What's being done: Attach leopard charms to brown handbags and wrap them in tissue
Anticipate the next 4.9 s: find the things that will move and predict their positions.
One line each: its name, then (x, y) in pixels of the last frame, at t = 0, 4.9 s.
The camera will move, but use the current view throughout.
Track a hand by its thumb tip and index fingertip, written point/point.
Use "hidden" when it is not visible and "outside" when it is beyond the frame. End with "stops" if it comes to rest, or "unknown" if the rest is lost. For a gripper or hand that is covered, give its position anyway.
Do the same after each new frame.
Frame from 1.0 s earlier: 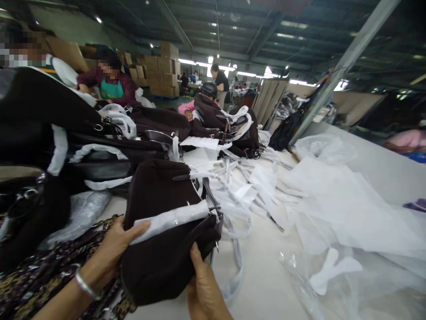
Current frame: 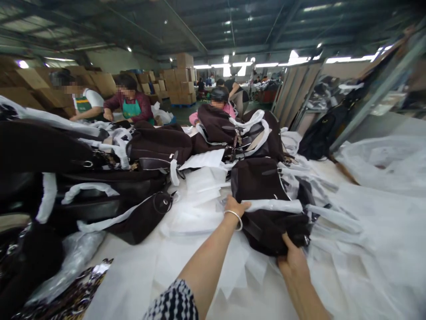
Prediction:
brown handbag with wrapped handles: (268, 204) outside

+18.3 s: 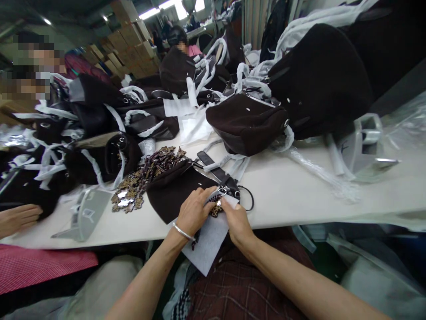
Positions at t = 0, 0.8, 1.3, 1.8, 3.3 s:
white tissue sheet: (205, 236) (204, 224) (205, 228) (208, 229) (204, 225)
leopard charm with braided cord: (215, 209) (207, 223) (201, 233) (206, 232) hidden
left hand: (214, 202)/(216, 189) (219, 217)/(223, 208) (177, 247)/(185, 238) (213, 197)/(214, 202) (211, 203)/(214, 195)
right hand: (221, 197)/(220, 197) (216, 195)/(219, 196) (216, 193)/(219, 192) (216, 190)/(218, 191) (217, 195)/(209, 180)

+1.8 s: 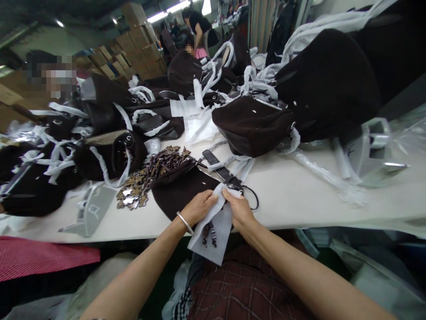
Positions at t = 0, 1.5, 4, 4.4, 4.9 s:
white tissue sheet: (213, 227) (209, 222) (208, 216) (207, 220) (211, 220)
right hand: (221, 188)/(223, 190) (222, 193)/(215, 179) (371, 178)/(372, 184) (209, 193)/(210, 180) (218, 191)/(225, 188)

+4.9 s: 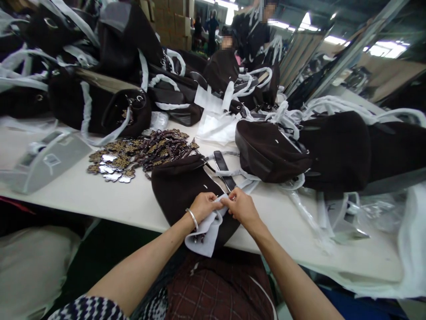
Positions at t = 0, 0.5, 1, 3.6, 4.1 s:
left hand: (224, 206)/(219, 205) (226, 209)/(221, 203) (223, 215)/(217, 200) unknown
right hand: (223, 200)/(230, 200) (226, 210)/(221, 201) (233, 223)/(220, 208) (383, 234)/(380, 241) unknown

